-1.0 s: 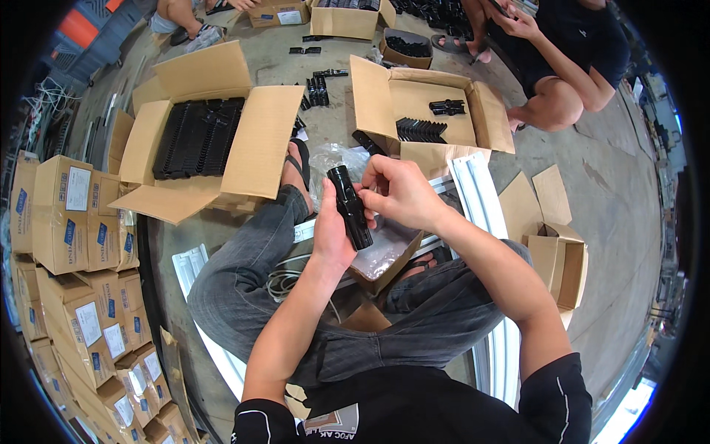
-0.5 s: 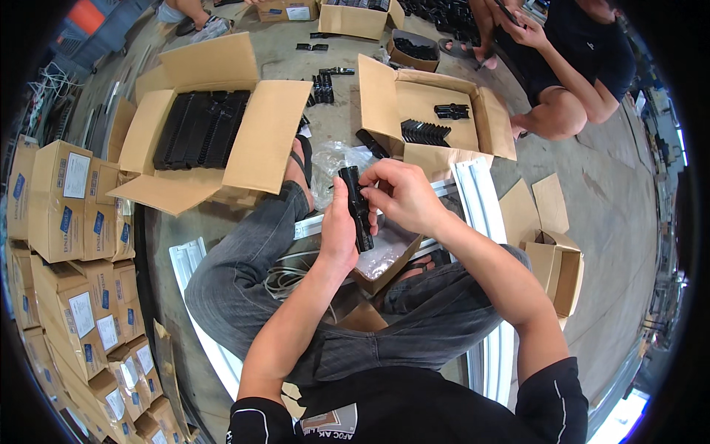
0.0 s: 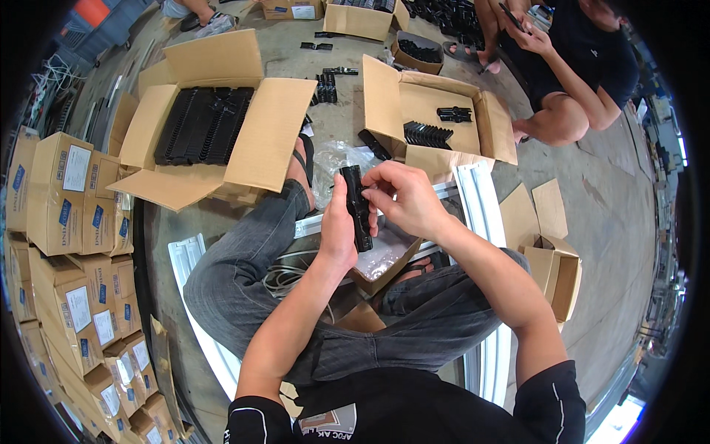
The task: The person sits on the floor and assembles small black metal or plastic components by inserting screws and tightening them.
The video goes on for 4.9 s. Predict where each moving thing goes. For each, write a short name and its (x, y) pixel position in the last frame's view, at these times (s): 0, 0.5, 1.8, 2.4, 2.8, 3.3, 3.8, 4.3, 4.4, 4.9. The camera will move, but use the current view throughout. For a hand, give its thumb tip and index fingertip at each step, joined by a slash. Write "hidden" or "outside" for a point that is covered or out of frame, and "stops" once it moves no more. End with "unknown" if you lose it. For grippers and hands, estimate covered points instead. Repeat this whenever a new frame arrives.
right hand: (371, 194)/(373, 187) (370, 196)/(371, 187) (371, 198)/(370, 187) (365, 193)/(374, 186) (366, 196)/(374, 185) (365, 200)/(372, 187) (361, 200)/(376, 191) stops

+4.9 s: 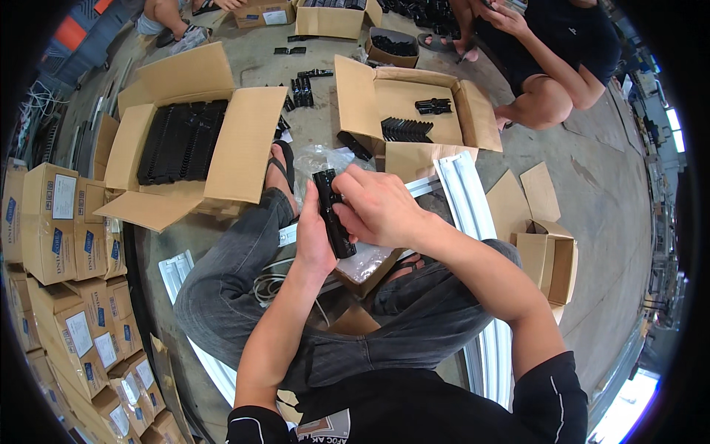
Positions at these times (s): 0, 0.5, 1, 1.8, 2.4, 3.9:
black metal pipe joint clamp: (333, 213) (326, 210) (330, 215) (335, 184) (363, 158) (357, 154)
left hand: (306, 182)/(344, 193) (302, 182)/(335, 186) (307, 189)/(335, 182) (302, 191)/(326, 186) (315, 196)/(318, 189) (328, 190)/(340, 192)
right hand: (335, 210)/(351, 197) (335, 226)/(342, 190) (336, 214)/(346, 197) (349, 186)/(341, 186) (376, 163)/(374, 163) (341, 198)/(338, 185)

